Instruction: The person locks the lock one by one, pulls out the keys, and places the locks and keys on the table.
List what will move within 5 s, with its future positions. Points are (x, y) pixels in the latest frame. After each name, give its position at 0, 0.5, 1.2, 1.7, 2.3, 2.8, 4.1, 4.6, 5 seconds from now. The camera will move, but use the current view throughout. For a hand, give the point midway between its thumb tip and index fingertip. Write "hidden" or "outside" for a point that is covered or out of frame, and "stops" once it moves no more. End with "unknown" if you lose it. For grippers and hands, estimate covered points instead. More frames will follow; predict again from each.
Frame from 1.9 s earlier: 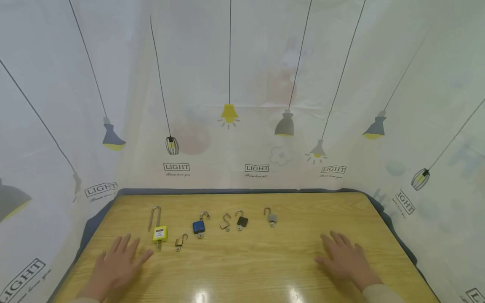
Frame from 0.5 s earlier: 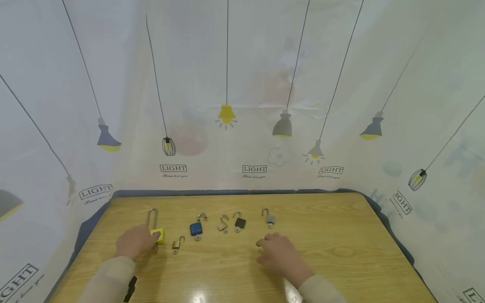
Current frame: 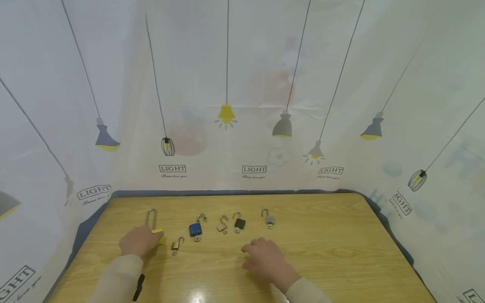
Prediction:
yellow long-shackle padlock: (157, 234) (158, 233) (154, 232) (150, 233) (158, 233) (181, 235) (230, 253) stops
left hand: (161, 237) (163, 236) (158, 236) (154, 239) (163, 239) (186, 236) (233, 251) stops
right hand: (244, 254) (241, 255) (241, 256) (238, 257) (238, 258) (243, 246) (247, 217) stops

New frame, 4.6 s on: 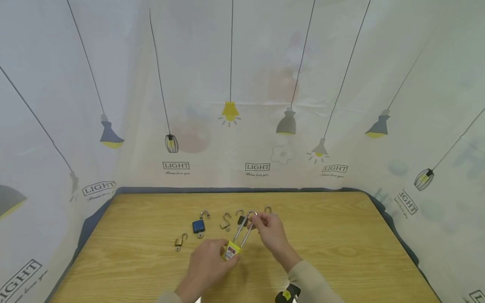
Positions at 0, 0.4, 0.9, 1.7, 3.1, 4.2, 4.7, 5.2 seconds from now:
right hand: (251, 214) (250, 214) (249, 218) (249, 220) (243, 262) (240, 261) unknown

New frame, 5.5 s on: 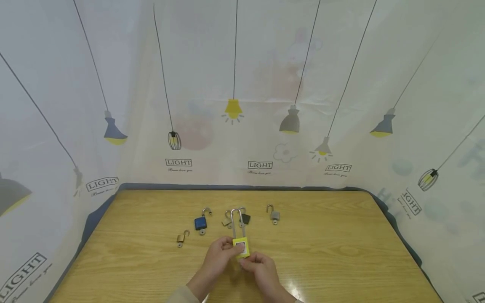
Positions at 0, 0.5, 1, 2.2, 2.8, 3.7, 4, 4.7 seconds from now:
yellow long-shackle padlock: (241, 247) (241, 244) (241, 241) (230, 241) (211, 253) (190, 275) stops
left hand: (242, 238) (242, 236) (242, 234) (232, 234) (213, 242) (193, 266) stops

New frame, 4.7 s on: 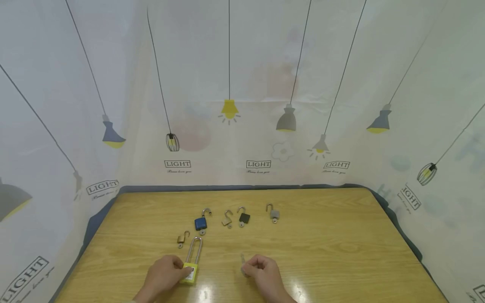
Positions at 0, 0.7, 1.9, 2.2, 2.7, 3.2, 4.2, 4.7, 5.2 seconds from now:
long silver key: (244, 265) (234, 268) (186, 295) stops
left hand: (191, 263) (191, 261) (173, 250) (173, 250) (173, 251) (174, 252) (181, 238) (184, 235) (186, 236)
right hand: (244, 260) (235, 263) (192, 293) (191, 295) (190, 299) (192, 297) (247, 258) (275, 245) (279, 244)

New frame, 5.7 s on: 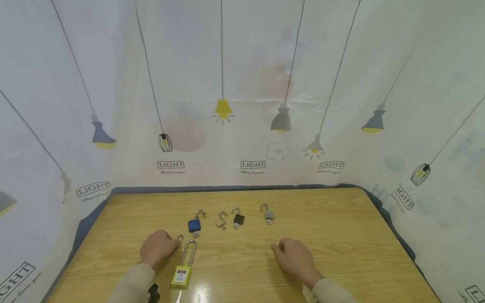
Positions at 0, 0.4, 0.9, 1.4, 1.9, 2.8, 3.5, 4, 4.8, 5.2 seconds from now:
small brass padlock with key: (177, 242) (171, 242) (176, 236) (205, 240) (230, 247) (239, 252) stops
left hand: (178, 239) (173, 238) (179, 231) (209, 233) (232, 241) (240, 246) stops
right hand: (272, 246) (272, 247) (272, 243) (267, 242) (257, 237) (246, 240) (244, 240) (242, 239) (241, 240) (242, 243)

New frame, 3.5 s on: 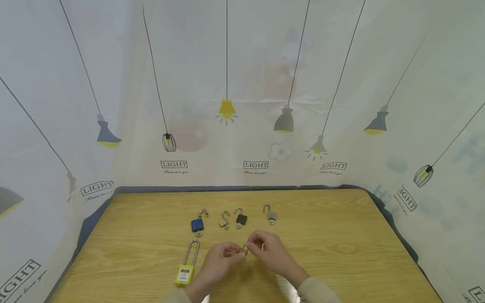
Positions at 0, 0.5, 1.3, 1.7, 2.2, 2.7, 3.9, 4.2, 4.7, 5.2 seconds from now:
right hand: (247, 240) (245, 239) (245, 240) (245, 243) (246, 241) (245, 238) (239, 250) stops

